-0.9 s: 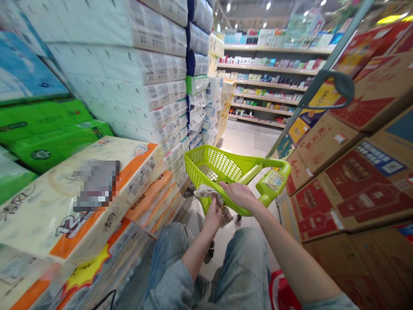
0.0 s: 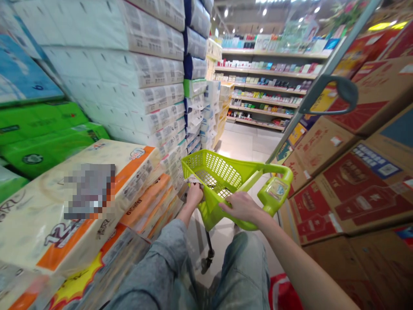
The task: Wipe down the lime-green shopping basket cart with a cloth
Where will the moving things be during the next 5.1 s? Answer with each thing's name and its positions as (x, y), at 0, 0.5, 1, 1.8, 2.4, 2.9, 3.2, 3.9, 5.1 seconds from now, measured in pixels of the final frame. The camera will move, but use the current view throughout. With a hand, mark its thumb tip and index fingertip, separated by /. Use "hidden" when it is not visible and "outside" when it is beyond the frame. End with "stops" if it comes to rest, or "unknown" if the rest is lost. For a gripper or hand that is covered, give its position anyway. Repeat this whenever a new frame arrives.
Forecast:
lime-green shopping cart: (227, 181) (227, 180) (227, 180) (230, 182) (233, 184) (235, 183) (237, 183) (235, 183) (233, 180)
crumpled beige cloth: (195, 183) (207, 188) (203, 183) (198, 178) (218, 190) (199, 181) (196, 179) (204, 196) (211, 199)
left hand: (199, 189)/(201, 188) (212, 199)/(215, 191) unknown
right hand: (220, 203)/(231, 208) (225, 202)/(233, 206) (228, 202)/(236, 206) (241, 206)/(246, 209) (246, 204)/(248, 199) (250, 205)/(257, 205) (251, 205)/(258, 205) (247, 203)/(254, 203) (240, 200)/(245, 202)

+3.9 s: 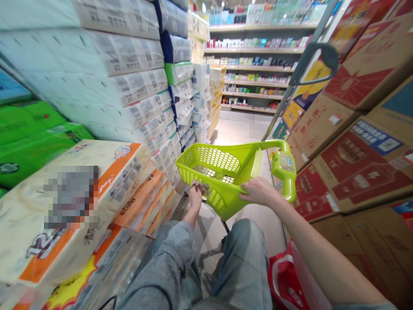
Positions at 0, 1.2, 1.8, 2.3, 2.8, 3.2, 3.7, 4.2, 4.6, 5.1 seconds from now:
crumpled beige cloth: (199, 189) (207, 191) (206, 194) (198, 188) (199, 187) (199, 186) (202, 184) (203, 187) (194, 184) (207, 180)
left hand: (199, 185)/(202, 186) (209, 190)/(209, 182) (207, 195)/(210, 193) (197, 189)/(199, 186) unknown
right hand: (241, 192)/(248, 192) (234, 190)/(240, 191) (234, 193)/(241, 194) (241, 196)/(249, 196) (245, 194)/(252, 192) (247, 191)/(254, 190) (250, 188)/(257, 187) (226, 180)/(231, 183) (225, 180)/(232, 184) (234, 183)/(239, 187)

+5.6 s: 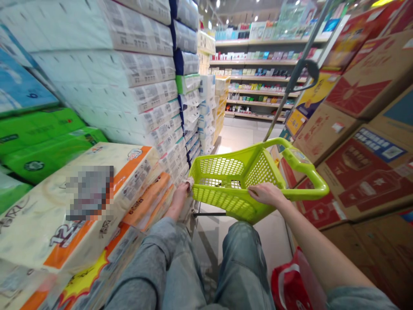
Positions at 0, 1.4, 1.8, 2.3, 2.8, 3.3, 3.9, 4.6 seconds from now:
crumpled beige cloth: (188, 186) (205, 198) (205, 200) (204, 197) (206, 186) (200, 189) (200, 195) (196, 201)
left hand: (189, 187)/(191, 187) (201, 194)/(202, 195) (208, 200)/(208, 198) (208, 197)/(210, 196) (211, 193)/(214, 190) (199, 193)/(202, 190) (200, 196)/(201, 196) (192, 204)/(195, 195)
right hand: (250, 191)/(254, 194) (248, 195)/(253, 198) (247, 194)/(252, 198) (247, 193)/(250, 197) (248, 195)/(252, 199) (250, 195)/(253, 199) (252, 192)/(257, 197) (226, 194)/(233, 201)

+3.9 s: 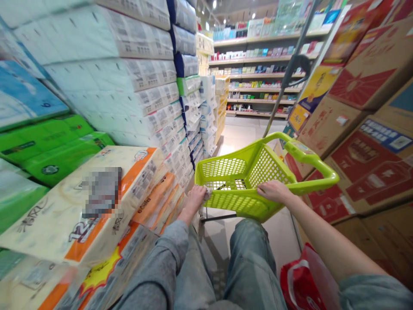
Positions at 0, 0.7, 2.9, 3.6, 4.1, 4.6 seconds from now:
crumpled beige cloth: (205, 193) (201, 199) (210, 210) (199, 183) (201, 190) (208, 201)
left hand: (205, 194)/(206, 194) (198, 202)/(200, 193) (212, 207)/(213, 210) (204, 186)/(204, 187) (206, 193)/(206, 194) (211, 202)/(211, 204)
right hand: (256, 188)/(262, 193) (231, 191)/(238, 198) (229, 193)/(235, 200) (230, 197)/(236, 205) (231, 197)/(238, 205) (236, 196)/(242, 203)

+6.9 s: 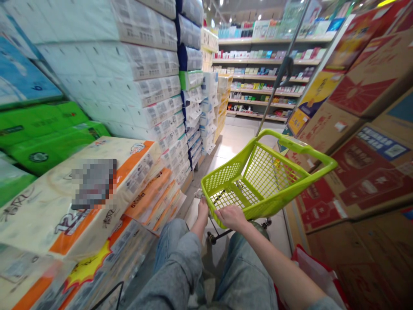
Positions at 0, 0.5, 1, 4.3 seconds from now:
lime-green shopping cart: (252, 184) (250, 182) (244, 180) (233, 176)
crumpled beige cloth: (199, 195) (196, 187) (193, 178) (200, 194)

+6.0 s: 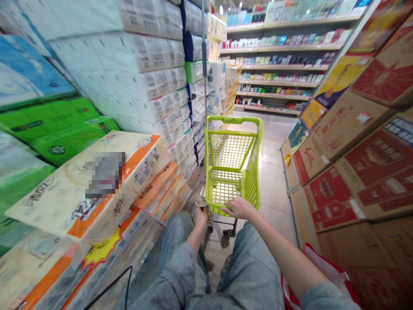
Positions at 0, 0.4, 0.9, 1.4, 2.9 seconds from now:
crumpled beige cloth: (203, 206) (200, 209) (201, 210) (197, 197) (202, 190)
left hand: (208, 205)/(208, 206) (207, 209)/(207, 209) (207, 209)/(207, 213) (203, 207)/(205, 209) (205, 192)/(207, 194)

